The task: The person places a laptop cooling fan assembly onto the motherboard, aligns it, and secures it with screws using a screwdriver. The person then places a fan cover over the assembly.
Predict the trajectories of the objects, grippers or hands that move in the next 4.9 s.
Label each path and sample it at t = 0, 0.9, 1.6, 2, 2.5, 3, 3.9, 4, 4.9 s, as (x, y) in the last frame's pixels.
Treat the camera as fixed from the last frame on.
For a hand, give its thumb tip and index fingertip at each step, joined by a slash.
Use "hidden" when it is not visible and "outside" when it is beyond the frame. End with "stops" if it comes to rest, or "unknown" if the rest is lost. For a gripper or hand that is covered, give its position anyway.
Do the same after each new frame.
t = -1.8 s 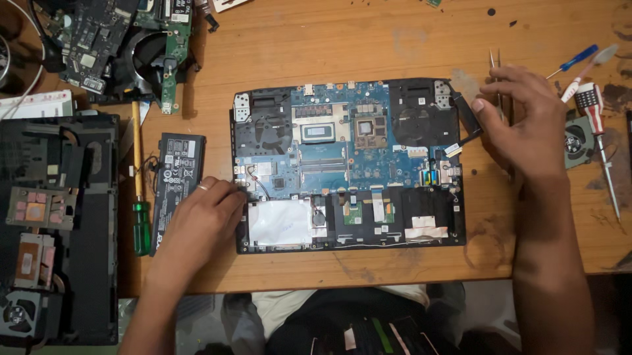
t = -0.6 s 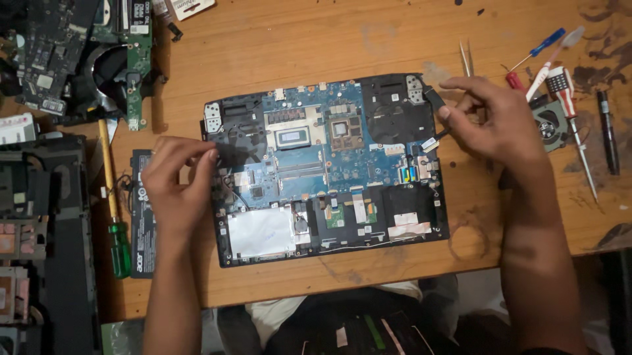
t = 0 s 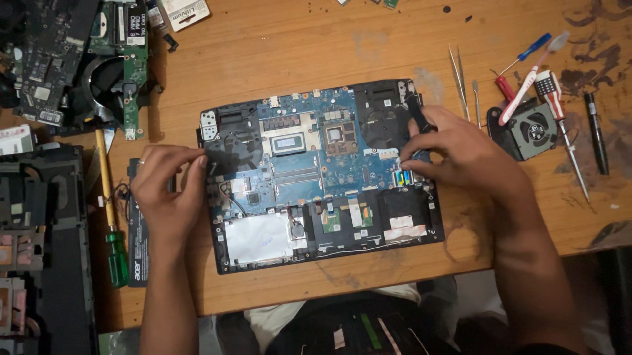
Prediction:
black heatsink and fan assembly with heat pipes: (14, 266) (14, 266) (14, 266) (14, 266) (13, 255) (25, 251) (110, 198) (177, 191) (345, 150)
black flat cable with white tag: (420, 116) (441, 71) (428, 83) (427, 89) (423, 101) (417, 106) (420, 113) (416, 118) (410, 111)
left hand: (203, 156)/(201, 151) (207, 156)/(194, 149) (269, 174)/(259, 166) (123, 191)/(92, 182) (48, 295)/outside (45, 291)/(26, 304) (108, 269)/(38, 221) (151, 267)/(110, 190) (301, 158)/(338, 169)
right hand: (408, 172)/(404, 157) (503, 74)/(507, 37) (439, 99)/(448, 71) (447, 95)/(473, 51) (444, 90)/(468, 50) (435, 110)/(444, 68) (455, 92)/(460, 79) (451, 95)/(456, 83) (440, 131)/(442, 85)

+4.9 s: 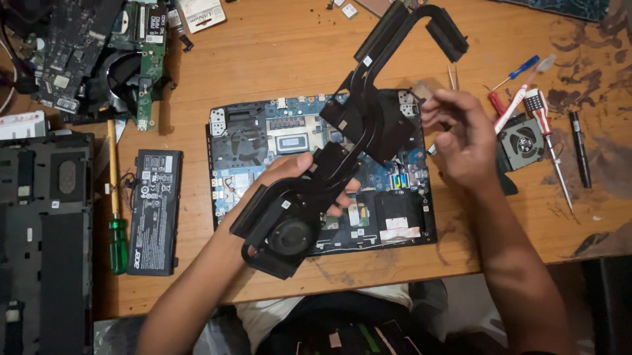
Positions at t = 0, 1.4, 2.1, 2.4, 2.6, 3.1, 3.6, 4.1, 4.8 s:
black heatsink and fan assembly with heat pipes: (351, 148) (333, 193) (325, 192) (324, 145) (309, 129) (301, 130) (303, 131) (306, 131) (310, 130)
left hand: (307, 155)/(341, 169) (313, 171)/(336, 189) (294, 168)/(324, 186) (212, 109)/(226, 118) (171, 103)/(200, 126) (209, 133)/(211, 133) (215, 138)/(207, 132) (218, 139)/(208, 129) (230, 175)/(210, 124)
right hand: (440, 137)/(442, 95) (401, 162)/(401, 123) (405, 144)/(386, 125) (429, 124)/(412, 98) (415, 113)/(399, 88) (380, 109)/(367, 92) (378, 109)/(365, 93) (373, 111)/(366, 92) (413, 105)/(416, 87)

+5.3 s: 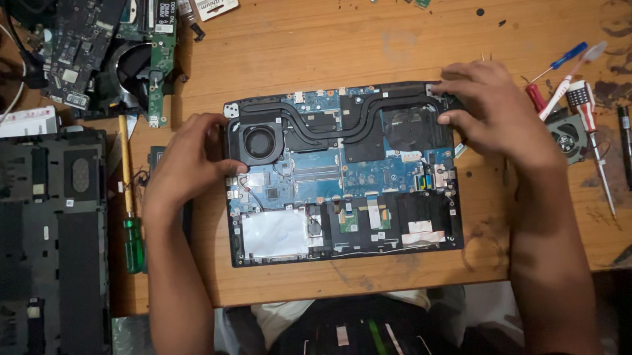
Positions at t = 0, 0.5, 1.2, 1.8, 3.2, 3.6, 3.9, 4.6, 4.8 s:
black flat cable with white tag: (442, 117) (442, 117) (442, 117) (442, 117) (442, 117) (442, 117) (442, 117) (442, 117) (462, 114)
left hand: (246, 175)/(225, 124) (254, 162)/(244, 132) (282, 174)/(285, 168) (274, 172)/(289, 166) (288, 180)/(290, 173) (288, 179)/(289, 173) (270, 169)/(274, 161) (280, 169)/(266, 161) (279, 168)/(266, 157)
right hand: (438, 121)/(437, 88) (446, 100)/(449, 85) (432, 109)/(436, 93) (429, 114)/(429, 101) (428, 118)/(428, 105) (428, 116)/(427, 103) (436, 109)/(439, 96) (477, 87)/(483, 76) (462, 101)/(476, 84)

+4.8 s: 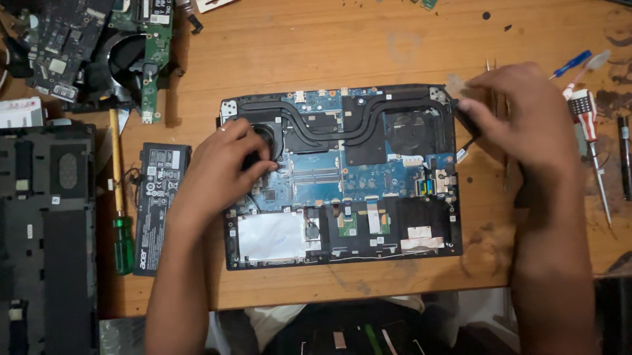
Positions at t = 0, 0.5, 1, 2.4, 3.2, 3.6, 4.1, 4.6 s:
small black and silver cooling fan: (583, 140) hidden hidden (573, 161) (450, 119) (359, 189) (362, 202) (424, 135)
left hand: (274, 167)/(260, 156) (296, 162)/(295, 129) (298, 159)/(302, 122) (301, 159)/(303, 120) (302, 158)/(300, 131) (337, 202)/(338, 162) (341, 208)/(342, 163) (333, 196)/(333, 152)
right hand: (460, 106)/(474, 89) (442, 129)/(440, 100) (439, 133)/(435, 109) (567, 151)/(586, 144) (454, 129)/(449, 135) (372, 210)/(377, 214) (377, 225)/(353, 190) (424, 161)/(426, 106)

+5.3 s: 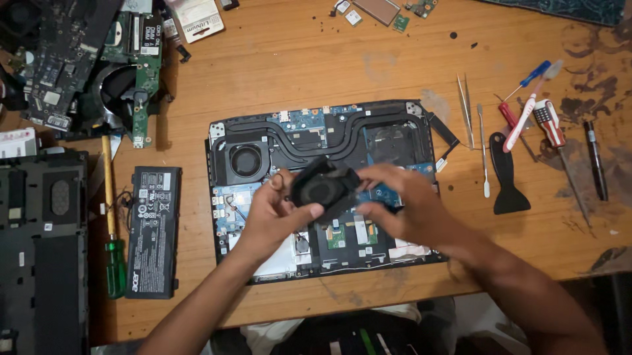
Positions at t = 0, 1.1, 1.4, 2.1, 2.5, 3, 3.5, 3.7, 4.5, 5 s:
small black and silver cooling fan: (324, 190) (357, 193) (417, 136) (403, 144) (399, 147) (399, 146) (400, 147) (396, 146) stops
left hand: (318, 209)/(294, 195) (319, 205)/(325, 189) (316, 201)/(321, 186) (318, 205)/(322, 190) (322, 210)/(325, 193) (326, 215)/(329, 198) (327, 218)/(330, 201) (329, 218)/(331, 202) (331, 221)/(332, 205) (331, 220)/(332, 207)
right hand: (359, 206)/(357, 171) (352, 219)/(353, 168) (403, 160)/(422, 112) (398, 177)/(402, 128) (393, 179)/(397, 133) (395, 177)/(394, 130) (397, 178)/(390, 131) (397, 173)/(381, 131) (402, 172)/(412, 127) (388, 172)/(391, 155)

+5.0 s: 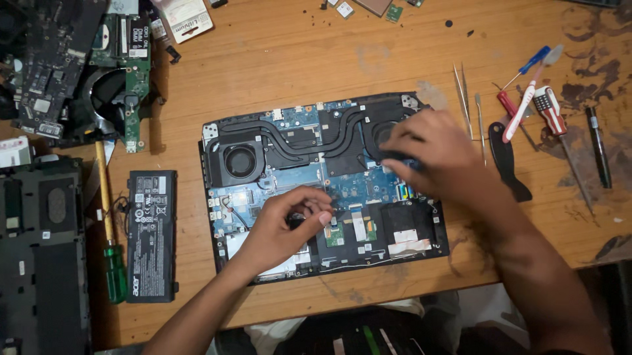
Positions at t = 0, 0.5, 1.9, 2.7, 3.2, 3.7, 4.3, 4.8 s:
left hand: (330, 217)/(330, 204) (332, 219)/(332, 207) (334, 222)/(334, 213) (334, 223)/(335, 214) (335, 224)/(335, 214) (336, 225)/(334, 214) stops
right hand: (386, 167)/(388, 150) (368, 178)/(373, 168) (375, 169)/(376, 163) (384, 171)/(378, 167) (389, 163)/(370, 153) (374, 172)/(367, 163) (376, 169)/(372, 161) (376, 172)/(372, 163)

